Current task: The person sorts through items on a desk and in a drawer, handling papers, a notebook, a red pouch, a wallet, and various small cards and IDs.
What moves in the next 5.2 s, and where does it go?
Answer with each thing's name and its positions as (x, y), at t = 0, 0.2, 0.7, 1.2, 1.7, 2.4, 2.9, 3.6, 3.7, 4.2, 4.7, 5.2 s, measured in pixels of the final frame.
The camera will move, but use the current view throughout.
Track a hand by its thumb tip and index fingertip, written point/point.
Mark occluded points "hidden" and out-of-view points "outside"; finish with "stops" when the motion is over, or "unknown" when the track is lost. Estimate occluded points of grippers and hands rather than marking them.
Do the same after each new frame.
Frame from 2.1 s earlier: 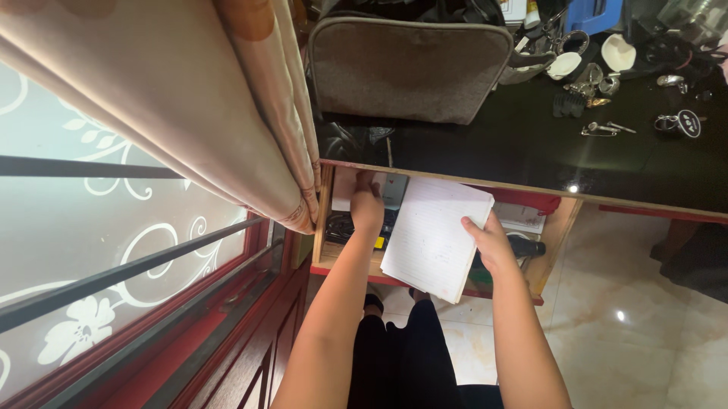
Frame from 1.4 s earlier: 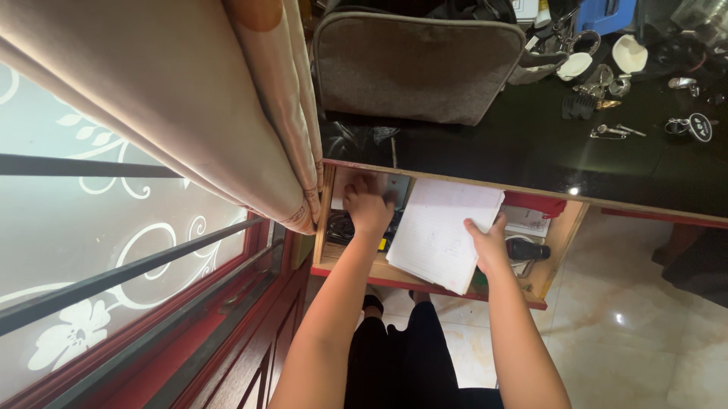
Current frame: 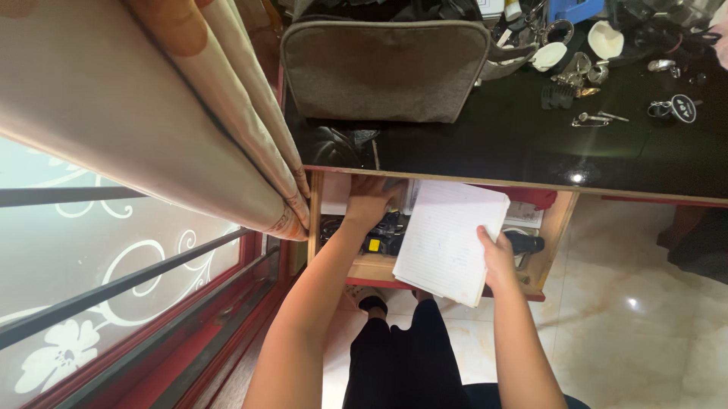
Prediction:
white notebook: (450, 241) (454, 241) (445, 240) (450, 240) (427, 230) (392, 201) (394, 204) (404, 206) (404, 205) (406, 201) (408, 198) hidden
left hand: (393, 200)/(404, 183) (390, 208)/(406, 191) (398, 216)/(404, 191) (381, 207)/(397, 182) (375, 191)/(380, 173) (370, 194)/(376, 183) (382, 208)/(390, 191) (396, 206)/(396, 192) (400, 209)/(394, 191) (389, 231)/(376, 223) (409, 238)/(371, 220) (407, 250)/(378, 225)
right hand: (479, 227)/(476, 223) (484, 227)/(480, 223) (464, 236)/(471, 221) (473, 233)/(475, 223) (450, 214)/(450, 204) (412, 166)/(414, 156) (393, 160)/(396, 152) (407, 193)/(407, 174) (406, 192)/(404, 173) (396, 202)/(405, 170) (397, 198)/(403, 170) (399, 191)/(411, 169)

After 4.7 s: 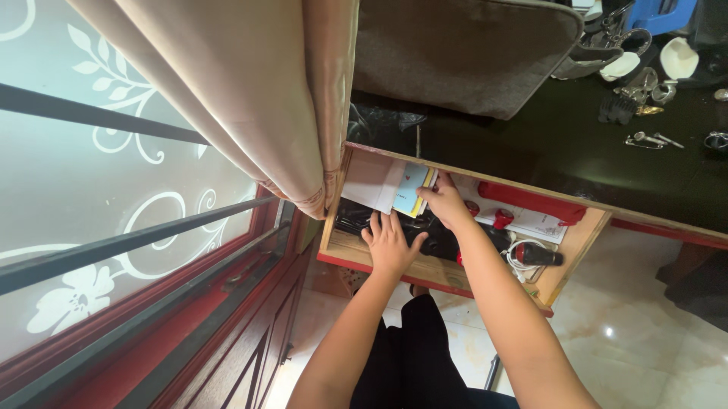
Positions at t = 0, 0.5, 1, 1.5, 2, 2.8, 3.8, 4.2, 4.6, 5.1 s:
red striped pouch: (531, 203) (531, 203) (531, 203) (531, 203) (531, 202) (448, 215) (416, 191) (407, 189) (378, 180) (378, 178)
left hand: (425, 234)/(390, 209) (422, 245)/(396, 215) (416, 238)/(387, 209) (420, 211)/(393, 185) (407, 204)/(409, 181) (392, 178)/(397, 160) (397, 144)/(394, 141) (390, 180)/(392, 161) (375, 227)/(356, 212) (378, 225)/(357, 210)
right hand: (418, 191)/(428, 163) (419, 184)/(435, 164) (428, 188)/(432, 168) (480, 199)/(484, 186) (536, 183)/(525, 181) (476, 215)/(473, 203) (459, 175)/(462, 167) (454, 170)/(464, 163) (419, 162)/(421, 156) (401, 164)/(430, 155)

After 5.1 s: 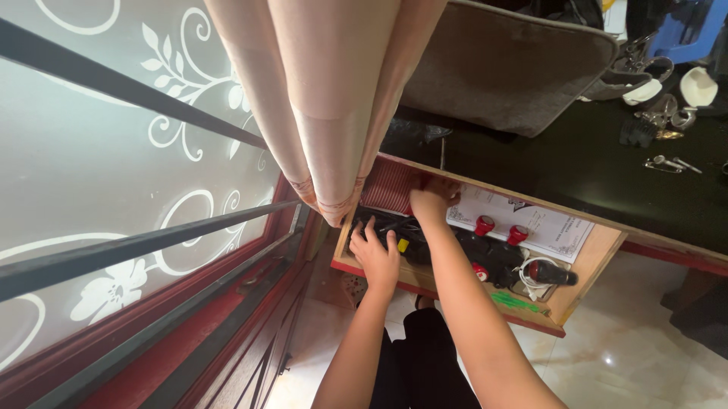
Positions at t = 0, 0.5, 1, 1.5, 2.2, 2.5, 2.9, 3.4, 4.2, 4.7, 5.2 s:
wooden drawer with red front, full of items: (469, 250) (470, 249) (466, 252) (471, 227) (497, 231) stops
left hand: (392, 233)/(371, 218) (391, 266)/(383, 264) (392, 263)/(393, 262) (397, 231)/(401, 233) (559, 211)/(555, 188) (717, 135)/(722, 118) outside/(724, 95) (696, 117)/(690, 114) outside outside outside
right hand: (415, 175)/(444, 168) (425, 195)/(447, 174) (483, 318)/(513, 301) (501, 284)/(505, 275) (598, 231)/(623, 215) (711, 165)/outside (707, 123)/outside (716, 125)/outside outside outside outside

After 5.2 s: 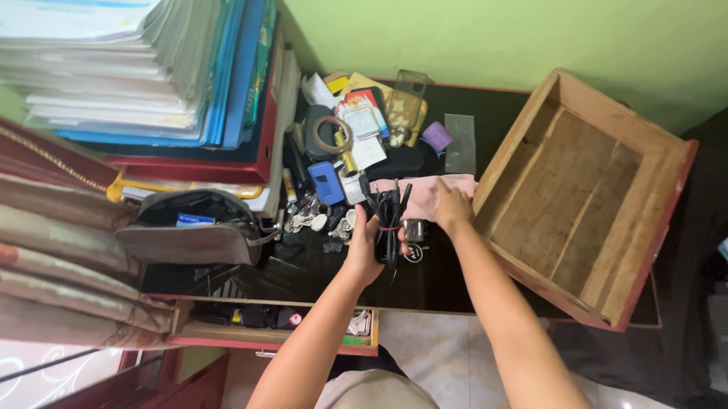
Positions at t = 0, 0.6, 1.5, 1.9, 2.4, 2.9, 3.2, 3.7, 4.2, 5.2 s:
bundled black cable: (389, 224) (364, 225) hidden hidden hidden outside outside outside outside outside
pink cloth: (430, 195) (499, 167) (437, 393) outside outside outside outside outside outside outside
left hand: (359, 204)/(399, 216) (342, 209)/(381, 211) (408, 362)/(427, 331) outside/(430, 400) outside outside outside outside/(568, 408) outside outside/(519, 380)
right hand: (436, 198)/(438, 179) (554, 178)/(557, 174) (386, 404)/(381, 370) outside outside outside outside outside outside outside

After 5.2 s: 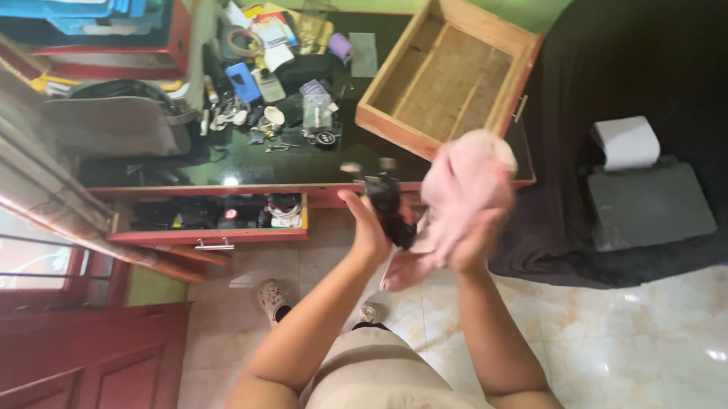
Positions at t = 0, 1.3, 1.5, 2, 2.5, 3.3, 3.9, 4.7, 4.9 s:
bundled black cable: (388, 207) (235, 205) (226, 202) (232, 199) (252, 216) (194, 220) (150, 223) (159, 217) (159, 217)
pink cloth: (457, 204) (224, 177) (217, 161) (279, 139) (270, 133) stops
left hand: (351, 198)/(389, 176) (210, 183)/(240, 225) (198, 176)/(241, 200) (237, 213)/(213, 177) (239, 227)/(246, 210) (157, 224)/(158, 207) (176, 227)/(164, 214) (189, 214)/(167, 206) (174, 230)/(147, 243)
right hand: (475, 203)/(465, 178) (259, 136)/(252, 139) (218, 178)/(236, 164) (301, 126)/(309, 122) (323, 195)/(332, 191) (248, 226)/(248, 220) (243, 235)/(242, 234) (266, 259)/(264, 266) (276, 252)/(275, 250)

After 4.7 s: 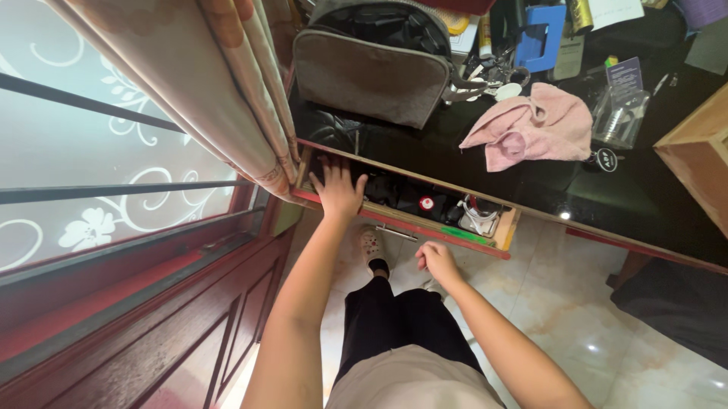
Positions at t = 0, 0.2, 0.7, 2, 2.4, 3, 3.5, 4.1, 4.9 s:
wooden drawer with red front, full of items: (406, 201) (406, 202) (407, 198) (419, 187) (412, 182) (425, 183) (425, 183) hidden hidden
pink cloth: (531, 127) (531, 127) (531, 127) (531, 127) (531, 127) (531, 127) (537, 122) (606, 72) (583, 54)
clear plastic package with purple card: (622, 105) (622, 105) (622, 105) (622, 105) (622, 105) (622, 105) (624, 105) (667, 96) (683, 69)
left hand: (365, 178)/(341, 157) (350, 197)/(316, 199) (338, 195)/(363, 190) (321, 175)/(356, 175) (335, 165)/(369, 154) (494, 175)/(496, 151) (537, 130)/(539, 113) (585, 84)/(584, 78) outside
right hand: (424, 246)/(417, 252) (437, 244)/(434, 238) (468, 231)/(448, 217) (507, 214)/(470, 191) (509, 207)/(475, 183) (551, 176)/(596, 177) (596, 137)/(607, 125) (617, 110)/(622, 76) (625, 3)/outside

